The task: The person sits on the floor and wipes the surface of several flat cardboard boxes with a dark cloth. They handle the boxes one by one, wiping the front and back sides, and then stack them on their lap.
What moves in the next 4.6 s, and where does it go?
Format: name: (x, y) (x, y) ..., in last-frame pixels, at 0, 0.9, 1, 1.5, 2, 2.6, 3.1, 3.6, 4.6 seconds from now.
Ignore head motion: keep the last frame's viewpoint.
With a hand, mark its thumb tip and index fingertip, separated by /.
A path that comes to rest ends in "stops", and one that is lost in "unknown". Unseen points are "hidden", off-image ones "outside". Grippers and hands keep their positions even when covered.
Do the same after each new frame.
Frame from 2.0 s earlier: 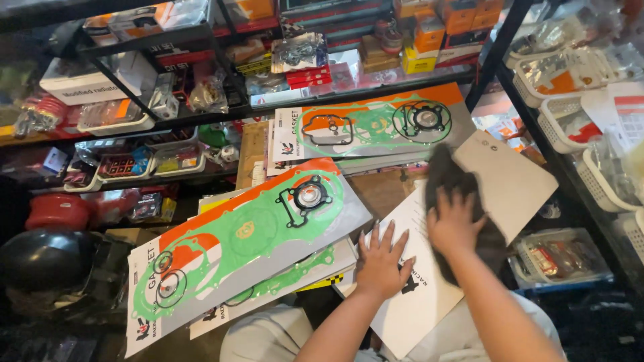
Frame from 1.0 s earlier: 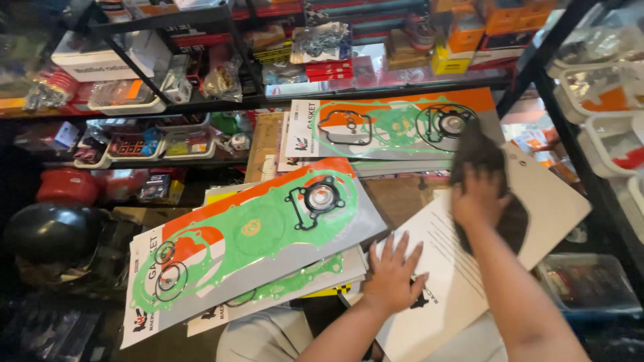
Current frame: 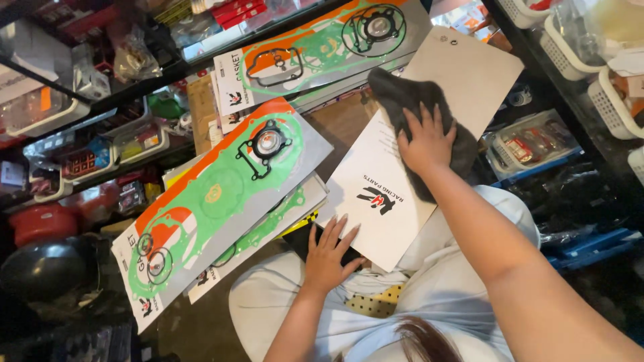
dark cloth: (425, 126) (396, 131) (401, 129) (397, 160) (377, 200) (381, 223) (400, 171) (438, 125) (437, 124)
left hand: (364, 260)/(361, 228) (345, 251)/(351, 219) (339, 249)/(343, 217) (343, 242)/(328, 216) (346, 240)/(327, 221) (348, 242)/(330, 223) (351, 243)/(334, 221) (350, 244)/(341, 215) (347, 244)/(340, 215)
right hand: (402, 136)/(405, 114) (369, 130)/(369, 113) (377, 128)/(376, 113) (371, 181)/(374, 153) (340, 215)/(337, 191) (336, 242)/(333, 234) (373, 173)/(366, 161) (412, 121)/(414, 107) (412, 121)/(412, 107)

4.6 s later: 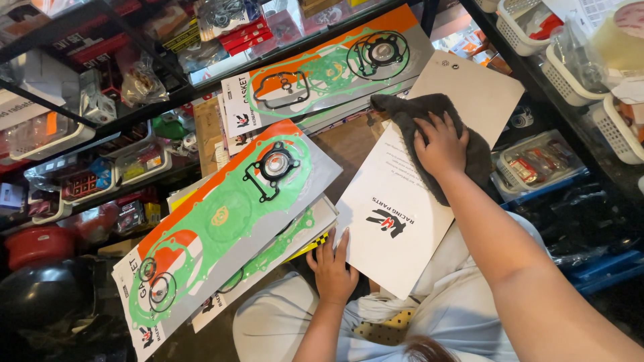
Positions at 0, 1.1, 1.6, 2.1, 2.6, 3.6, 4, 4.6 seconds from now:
dark cloth: (443, 139) (435, 147) (416, 162) (387, 196) (385, 202) (396, 183) (404, 161) (450, 87)
left hand: (353, 260)/(346, 231) (365, 263)/(344, 231) (391, 295)/(376, 249) (377, 264)/(365, 251) (379, 264)/(368, 247) (361, 266)/(360, 239) stops
right hand: (417, 135)/(418, 121) (410, 145)/(413, 128) (392, 165)/(392, 147) (364, 209)/(361, 188) (364, 217)/(356, 197) (369, 194)/(368, 168) (377, 166)/(372, 145) (424, 77)/(440, 62)

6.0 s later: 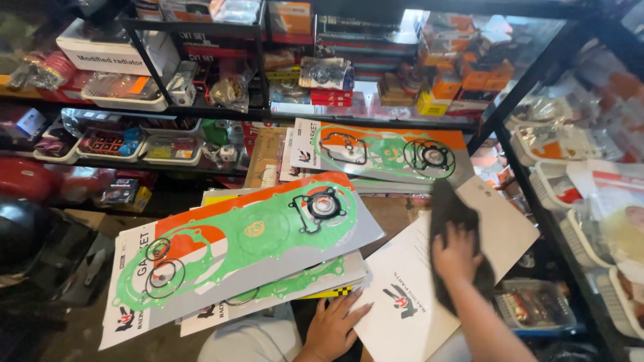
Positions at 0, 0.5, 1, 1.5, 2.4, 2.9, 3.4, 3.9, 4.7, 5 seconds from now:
dark cloth: (458, 241) (403, 281) (497, 267) (490, 253) (443, 229) (443, 223) (444, 229) (443, 314) (465, 314) (465, 239)
gasket pack with white back: (438, 271) (436, 267) (444, 284) (409, 131) (370, 158) (372, 149) stops
gasket pack with long green gasket: (247, 246) (247, 246) (247, 246) (247, 246) (247, 246) (243, 247) (270, 286) (342, 280) (383, 245) (382, 240)
left hand: (355, 328)/(370, 302) (349, 322)/(365, 296) (379, 337)/(391, 320) (308, 159)/(307, 152) (307, 153)/(296, 135) (308, 267)/(286, 234) (345, 295)/(320, 271) (424, 303)/(399, 271) (305, 279)/(275, 245) (303, 272)/(277, 243)
right hand: (437, 240)/(450, 224) (376, 271)/(380, 248) (512, 250)/(517, 234) (506, 240)/(521, 238) (446, 234)/(450, 222) (445, 225)/(451, 217) (458, 228)/(454, 226) (449, 273)/(435, 267) (479, 277)/(465, 291) (485, 232)/(488, 223)

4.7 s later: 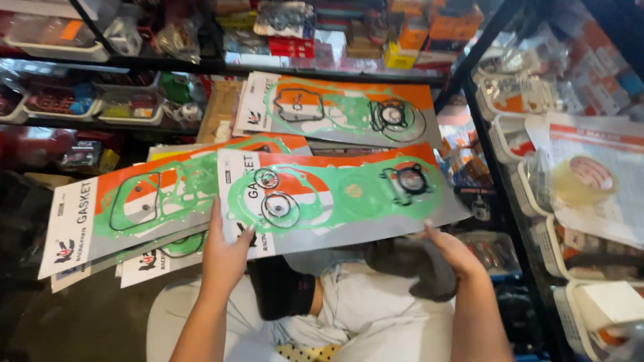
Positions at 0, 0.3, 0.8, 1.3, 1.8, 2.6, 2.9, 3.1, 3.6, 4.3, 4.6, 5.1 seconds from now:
dark cloth: (415, 263) (422, 193) (371, 183) (269, 170) (266, 164) (268, 160) (261, 159) (270, 161) (264, 156) (295, 162) (349, 166) (382, 171)
gasket pack with long green gasket: (340, 199) (339, 195) (337, 190) (346, 190) (343, 186) (334, 186) stops
left hand: (253, 232)/(222, 198) (251, 225)/(227, 197) (255, 180)/(249, 160) (247, 189)/(233, 159) (233, 176)/(209, 160) (248, 177)/(233, 164) (249, 177)/(233, 166) (249, 177)/(234, 166) (248, 178)/(233, 166) stops
right hand: (430, 230)/(418, 243) (441, 187)/(445, 179) (344, 189)/(355, 172) (243, 170)/(235, 160) (235, 161)/(235, 151) (242, 152)/(244, 144) (235, 157)/(234, 149) (243, 150)/(248, 143) (240, 152)/(243, 146) (278, 152)/(280, 146) (334, 156)/(337, 150) (367, 155)/(372, 151)

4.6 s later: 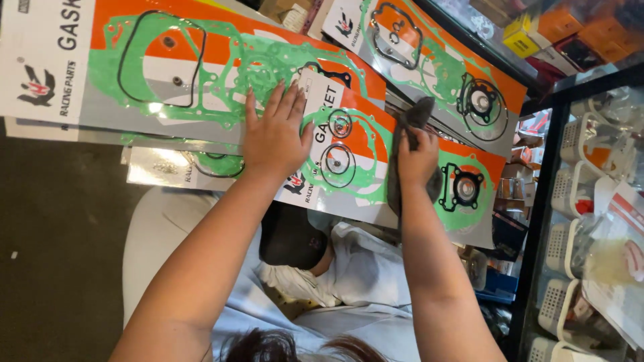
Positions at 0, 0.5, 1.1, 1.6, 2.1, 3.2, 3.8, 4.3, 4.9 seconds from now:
dark cloth: (413, 156) (434, 176) (435, 172) (434, 173) (417, 170) (444, 180) (484, 198) (472, 205) (473, 202)
left hand: (313, 124)/(303, 93) (310, 122)/(307, 91) (315, 127)/(314, 99) (315, 127)/(315, 99) (312, 126)/(310, 99) (317, 128)/(316, 97) stops
right hand: (402, 136)/(410, 131) (429, 150)/(437, 149) (431, 149)/(439, 149) (432, 148)/(438, 149) (407, 146)/(414, 145) (435, 155)/(444, 158) (488, 177)/(493, 178) (470, 178)/(475, 178) (476, 174)/(483, 173)

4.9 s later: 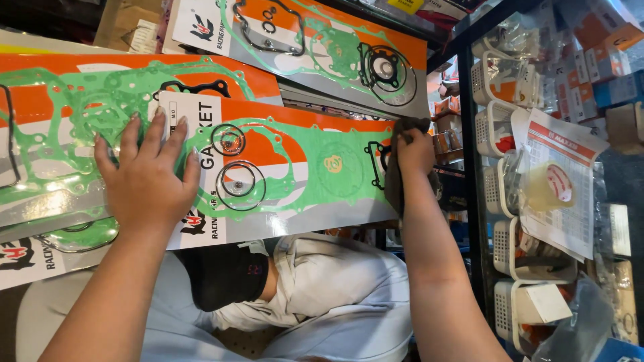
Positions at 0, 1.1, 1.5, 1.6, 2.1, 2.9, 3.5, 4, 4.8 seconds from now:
dark cloth: (408, 166) (394, 174) (406, 167) (409, 167) (417, 168) (402, 174) (392, 182) (416, 184) (380, 176)
gasket pack with long green gasket: (310, 171) (313, 182) (317, 181) (319, 181) (315, 181) (319, 179) (308, 175) (319, 172) (337, 179)
left hand: (191, 154)/(179, 120) (194, 160)/(185, 129) (196, 161)/(187, 130) (197, 161)/(187, 130) (197, 162)/(188, 130) (202, 161)/(194, 130) (201, 158)/(191, 122) (208, 158)/(202, 127) (222, 161)/(214, 129)
right hand: (401, 138)/(408, 135) (382, 152)/(389, 146) (403, 136)/(412, 133) (411, 134)/(421, 131) (418, 136)/(426, 133) (379, 162)/(389, 145) (361, 180)/(385, 165) (409, 168)/(425, 169) (350, 175)/(362, 159)

